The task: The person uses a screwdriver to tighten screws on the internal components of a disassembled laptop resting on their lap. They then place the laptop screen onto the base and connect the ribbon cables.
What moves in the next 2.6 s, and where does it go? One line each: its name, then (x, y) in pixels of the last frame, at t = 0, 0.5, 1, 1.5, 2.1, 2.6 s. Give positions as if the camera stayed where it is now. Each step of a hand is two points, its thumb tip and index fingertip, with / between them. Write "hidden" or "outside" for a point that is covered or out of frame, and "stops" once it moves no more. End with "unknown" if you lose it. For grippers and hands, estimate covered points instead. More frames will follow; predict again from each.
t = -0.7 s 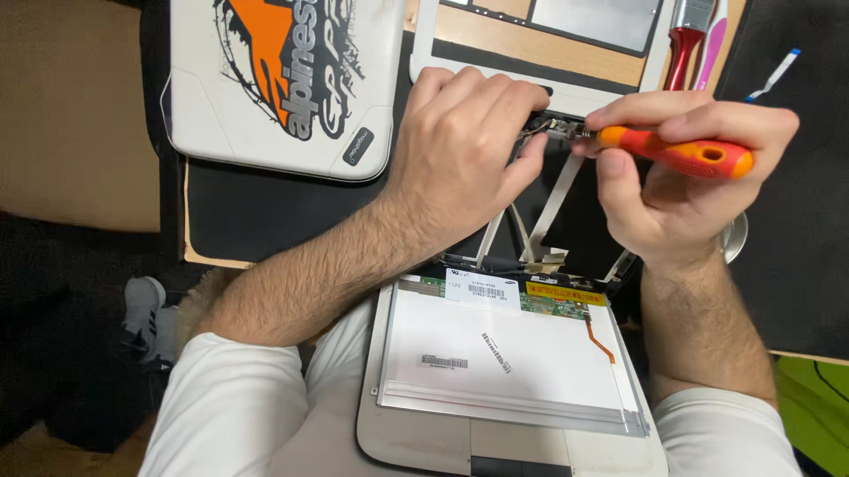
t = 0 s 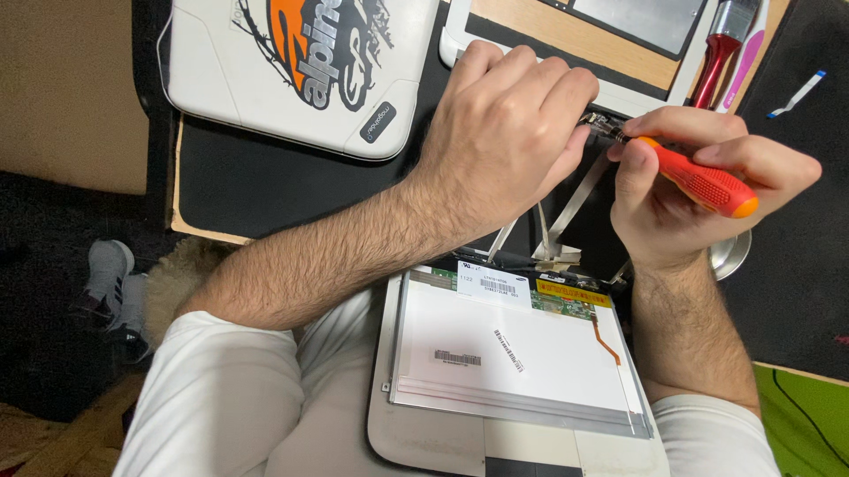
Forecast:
red and orange screwdriver: (687, 176) (671, 181) (670, 183) (713, 136) (714, 95) (697, 86)
left hand: (580, 123)/(571, 105) (576, 117)/(567, 110) (573, 114)/(566, 112) (548, 112)/(568, 105) (538, 104)/(568, 105) (544, 97)/(567, 101)
right hand: (637, 144)/(720, 152) (629, 146)/(701, 161) (630, 142)/(699, 163) (668, 131)/(713, 102) (645, 98)/(717, 59) (640, 103)/(692, 62)

